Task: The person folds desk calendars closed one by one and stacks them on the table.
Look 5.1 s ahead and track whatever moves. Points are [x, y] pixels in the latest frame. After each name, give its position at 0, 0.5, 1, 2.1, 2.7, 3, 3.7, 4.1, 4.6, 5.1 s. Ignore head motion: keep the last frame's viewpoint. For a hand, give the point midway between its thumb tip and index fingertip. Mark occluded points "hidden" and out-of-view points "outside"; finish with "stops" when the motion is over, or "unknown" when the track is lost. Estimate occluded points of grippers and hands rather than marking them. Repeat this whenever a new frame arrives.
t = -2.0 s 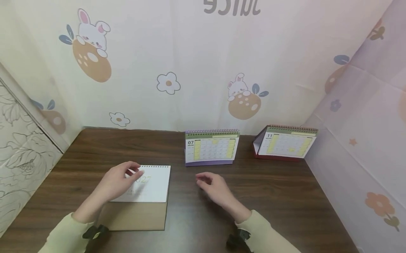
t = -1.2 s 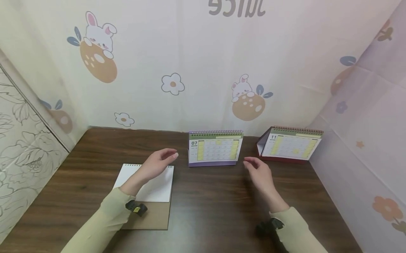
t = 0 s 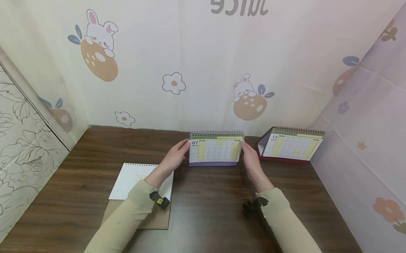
left hand: [195, 140] [195, 140] [194, 137] [196, 128] [197, 126] [196, 128] [194, 133] [196, 137] [200, 142] [199, 149]
right hand: [250, 141] [251, 141] [252, 138] [254, 128] [255, 127] [257, 129] [259, 138] [259, 140] [258, 143] [256, 146]

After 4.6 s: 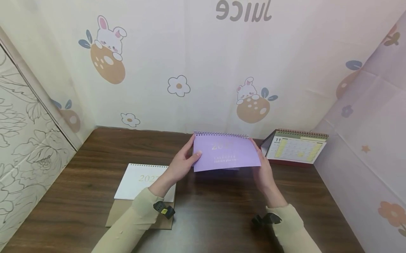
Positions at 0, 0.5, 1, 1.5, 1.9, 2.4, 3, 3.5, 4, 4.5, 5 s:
purple desk calendar: [222, 152] [222, 153] [221, 153] [220, 153] [219, 152] [219, 152] [219, 152] [219, 152] [219, 152] [220, 154] [219, 160]
left hand: [204, 143] [203, 150] [203, 148] [202, 147] [201, 148] [199, 144] [200, 145] [200, 144] [200, 143] [198, 147] [196, 152]
right hand: [261, 144] [259, 148] [255, 154] [254, 154] [252, 152] [252, 148] [252, 148] [250, 148] [251, 149] [254, 152] [255, 159]

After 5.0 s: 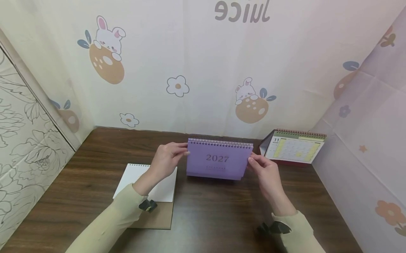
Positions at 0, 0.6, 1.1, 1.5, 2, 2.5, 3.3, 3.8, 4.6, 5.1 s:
purple desk calendar: [218, 160] [218, 171] [217, 179] [217, 180] [217, 180] [217, 180] [219, 178] [218, 183] [215, 190] [214, 196]
left hand: [195, 152] [193, 165] [194, 172] [193, 176] [192, 183] [192, 185] [195, 182] [195, 182] [195, 180] [194, 189]
right hand: [253, 158] [254, 170] [253, 178] [253, 179] [251, 186] [250, 188] [254, 185] [254, 177] [249, 184] [247, 191]

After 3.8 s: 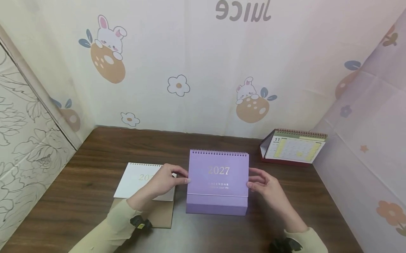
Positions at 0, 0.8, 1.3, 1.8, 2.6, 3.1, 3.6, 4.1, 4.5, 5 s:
purple desk calendar: [218, 182] [215, 190] [215, 195] stops
left hand: [195, 181] [195, 179] [195, 188] [194, 191] [194, 187] [196, 183] [205, 192] [207, 205] [206, 209] [205, 211]
right hand: [254, 177] [249, 184] [248, 190] [248, 191] [247, 190] [247, 186] [239, 193] [234, 201] [233, 208] [232, 211]

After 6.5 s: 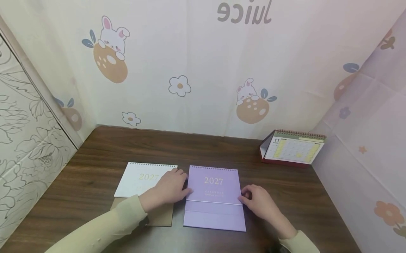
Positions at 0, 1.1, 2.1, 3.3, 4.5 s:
purple desk calendar: [214, 197] [215, 194] [210, 193] [184, 195] [160, 193]
left hand: [195, 188] [198, 181] [192, 175] [168, 178] [145, 179]
right hand: [247, 198] [247, 199] [244, 197] [218, 194] [191, 193]

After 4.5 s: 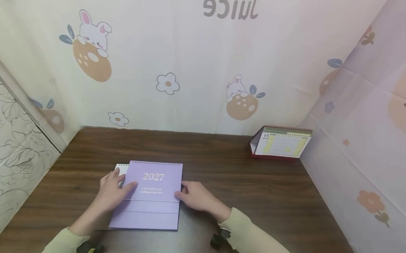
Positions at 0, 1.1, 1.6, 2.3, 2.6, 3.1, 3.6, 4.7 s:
purple desk calendar: [150, 194] [136, 195] stops
left hand: [134, 181] [122, 180] [121, 180] [133, 173] [153, 169] [190, 171] [213, 162] [255, 143]
right hand: [182, 193] [169, 194] [169, 191] [174, 189] [182, 187] [211, 180] [248, 168] [323, 142]

